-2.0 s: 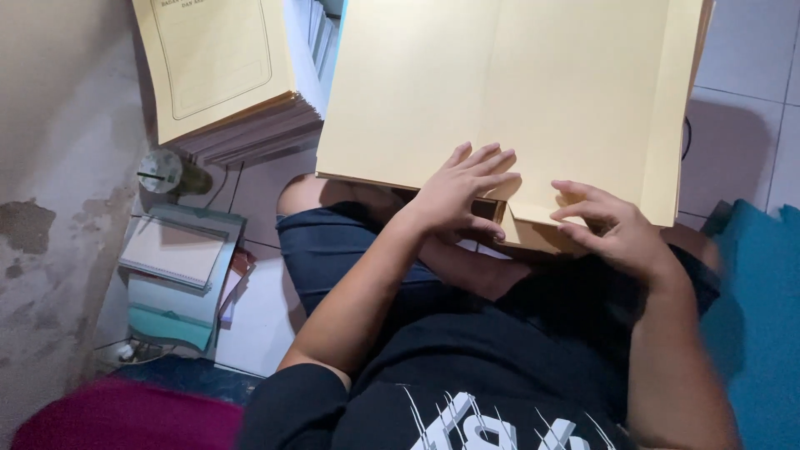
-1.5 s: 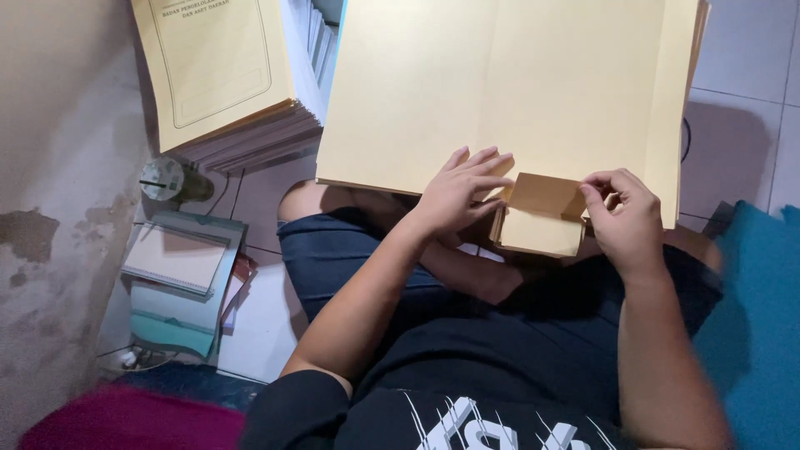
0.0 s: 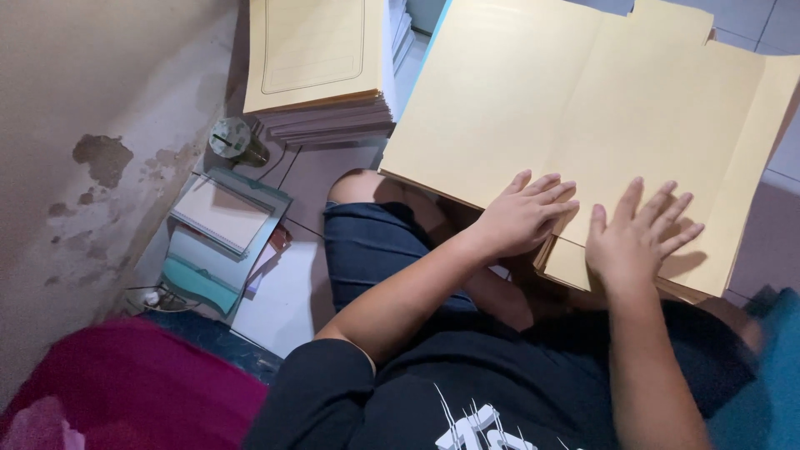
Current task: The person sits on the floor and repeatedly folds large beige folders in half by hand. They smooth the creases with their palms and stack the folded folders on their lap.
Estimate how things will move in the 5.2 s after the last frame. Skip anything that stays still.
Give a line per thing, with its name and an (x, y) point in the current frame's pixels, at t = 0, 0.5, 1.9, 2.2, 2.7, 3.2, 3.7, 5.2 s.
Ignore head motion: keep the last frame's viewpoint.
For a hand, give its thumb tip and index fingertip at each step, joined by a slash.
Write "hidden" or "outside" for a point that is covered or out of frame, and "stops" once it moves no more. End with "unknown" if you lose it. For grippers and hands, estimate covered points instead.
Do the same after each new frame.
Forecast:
beige paper folder: (588, 129) (591, 128) (585, 137) (588, 135) (585, 132) (587, 136) (583, 134) (464, 90)
left hand: (560, 220)/(576, 204) (561, 223)/(577, 204) (552, 220)/(576, 207) (546, 220)/(574, 205) (546, 220)/(574, 205) (585, 259)/(580, 208) (582, 227)/(603, 221) (537, 219)/(566, 201)
right hand: (595, 209)/(639, 182) (595, 206)/(637, 176) (591, 192)/(618, 166) (601, 192)/(633, 163) (596, 192)/(625, 161) (631, 204)/(666, 177) (737, 258)/(759, 245) (580, 159)/(603, 129)

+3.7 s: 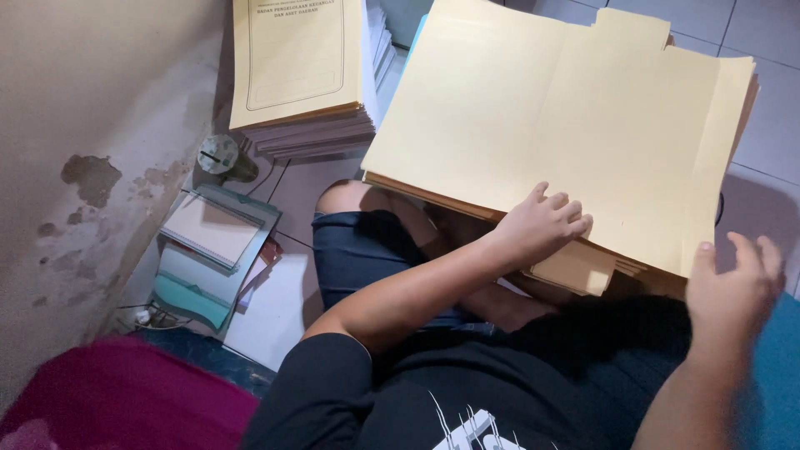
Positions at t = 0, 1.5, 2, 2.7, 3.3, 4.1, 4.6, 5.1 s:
beige paper folder: (560, 135) (445, 96) (444, 101) (441, 104) (443, 99) (442, 101) (445, 101) (565, 155)
left hand: (563, 225)/(582, 218) (520, 219)/(546, 200) (524, 221)/(547, 199) (525, 220)/(548, 196) (522, 219)/(547, 196) (517, 221)/(547, 195) (522, 214)/(544, 196) (548, 328)/(566, 267)
right hand: (712, 249)/(732, 235) (557, 160)/(578, 130) (562, 123)/(585, 97) (569, 108)/(588, 84) (567, 120)/(586, 96) (584, 66)/(603, 35) (571, 125)/(590, 92) (650, 233)/(653, 193)

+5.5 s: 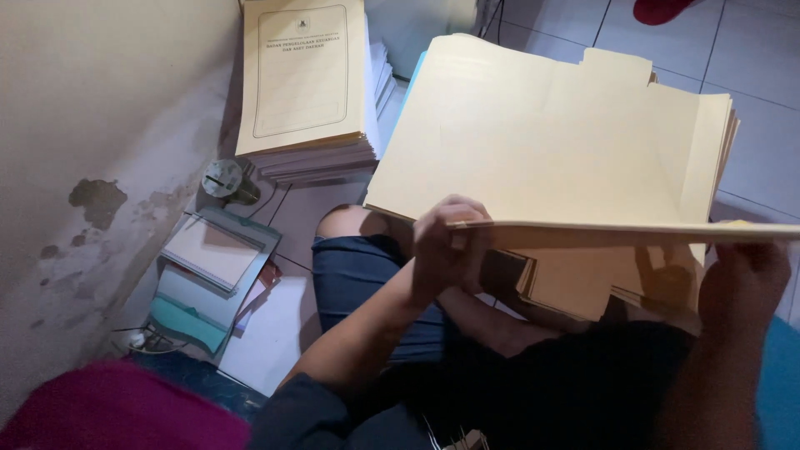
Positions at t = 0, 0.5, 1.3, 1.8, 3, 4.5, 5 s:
beige paper folder: (619, 234) (554, 164) stops
left hand: (486, 226)/(481, 219) (449, 116)/(445, 109) (501, 158)/(492, 120) (516, 126)/(490, 91) (511, 128)/(491, 98) (482, 138)/(462, 105) (529, 210)/(515, 166)
right hand: (720, 234)/(723, 225) (645, 181)/(677, 154) (560, 141)/(577, 108) (591, 137)/(630, 106) (570, 128)/(596, 104) (615, 151)/(648, 122) (572, 195)/(607, 169)

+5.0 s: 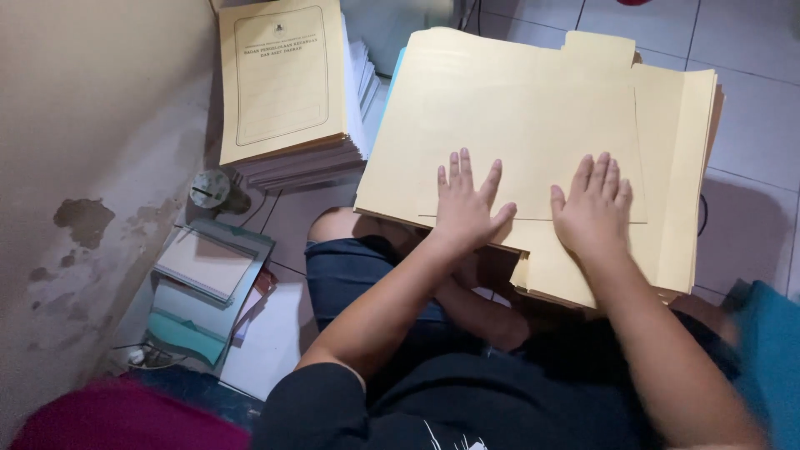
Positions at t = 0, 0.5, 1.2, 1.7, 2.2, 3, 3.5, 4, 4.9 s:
beige paper folder: (535, 153) (527, 149) (537, 152) (534, 154) (535, 154) (526, 150) (554, 168) (406, 93) (266, 70)
left hand: (513, 204)/(497, 161) (492, 127)/(476, 90) (472, 133)/(445, 99) (466, 168)/(434, 133) (516, 113)/(522, 86) (489, 216)/(475, 168) (425, 219)/(443, 198) (323, 191)/(328, 192) (265, 157)/(229, 134)
right hand: (555, 187)/(590, 158) (536, 129)/(566, 97) (587, 139)/(624, 109) (598, 179)/(634, 147) (519, 106)/(528, 76) (614, 181)/(657, 165) (699, 168)/(667, 157) (465, 191)/(477, 174) (323, 104)/(335, 73)

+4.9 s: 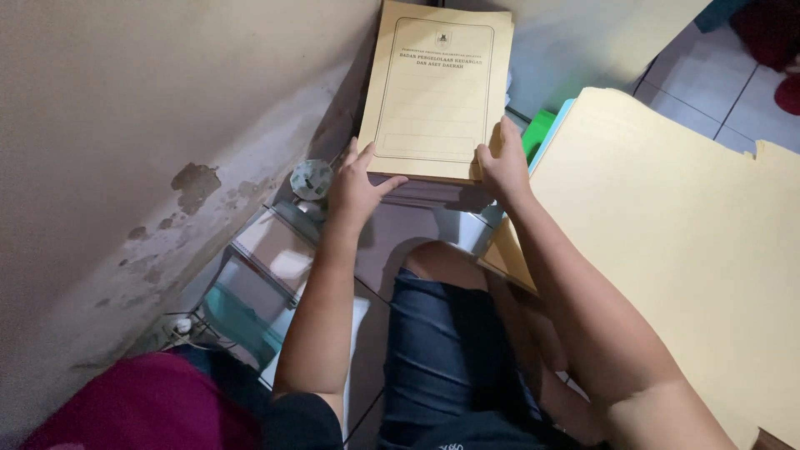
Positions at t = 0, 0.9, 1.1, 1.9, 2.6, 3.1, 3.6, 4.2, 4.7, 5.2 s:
beige paper folder: (438, 95) (416, 97) stops
beige paper folder: (675, 262) (675, 262) (675, 262) (675, 262) (685, 257) (677, 254) (687, 258) (688, 262) (704, 257) (597, 220)
left hand: (406, 184)/(372, 147) (676, 402)/(706, 356) (669, 415)/(706, 358) (657, 406)/(702, 353) (664, 359)/(693, 359) (639, 338)/(678, 350) (642, 337)/(673, 350) (681, 395)/(694, 352) (739, 388)/(751, 389) (618, 375)/(671, 355)
right hand: (481, 145)/(504, 116) (708, 438)/(732, 393) outside/(727, 394) outside/(730, 406) (731, 377)/(772, 357) (712, 355)/(754, 337) (708, 352)/(743, 325) (766, 372)/outside outside (729, 385)/(744, 350)

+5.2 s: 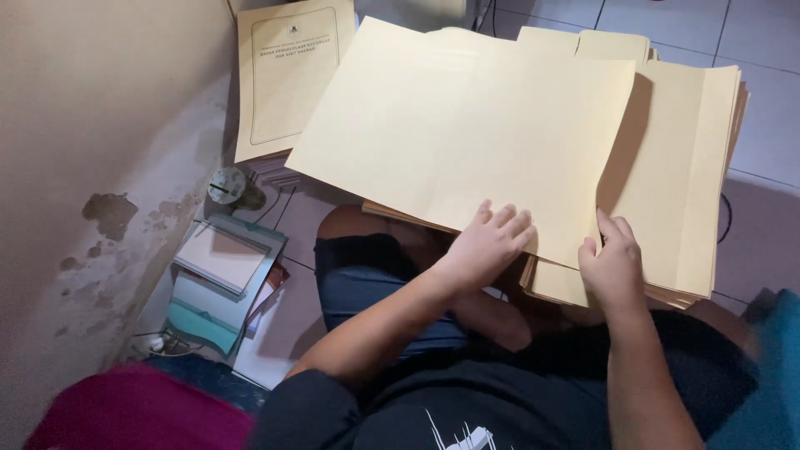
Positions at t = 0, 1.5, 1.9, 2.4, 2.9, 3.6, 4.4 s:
beige paper folder: (469, 140) (454, 131) (456, 133) (458, 133) (458, 132) (453, 131) (461, 132)
left hand: (499, 263)/(529, 230) (531, 257)/(562, 240) (530, 256)/(562, 237) (529, 253)/(565, 235) (535, 255)/(565, 235) (532, 252)/(565, 235) (538, 248)/(561, 234)
right hand: (587, 242)/(595, 208) (569, 191)/(592, 164) (573, 176)/(597, 148) (581, 169)/(601, 135) (597, 96)/(618, 64) (582, 164)/(600, 130) (587, 134)/(607, 103)

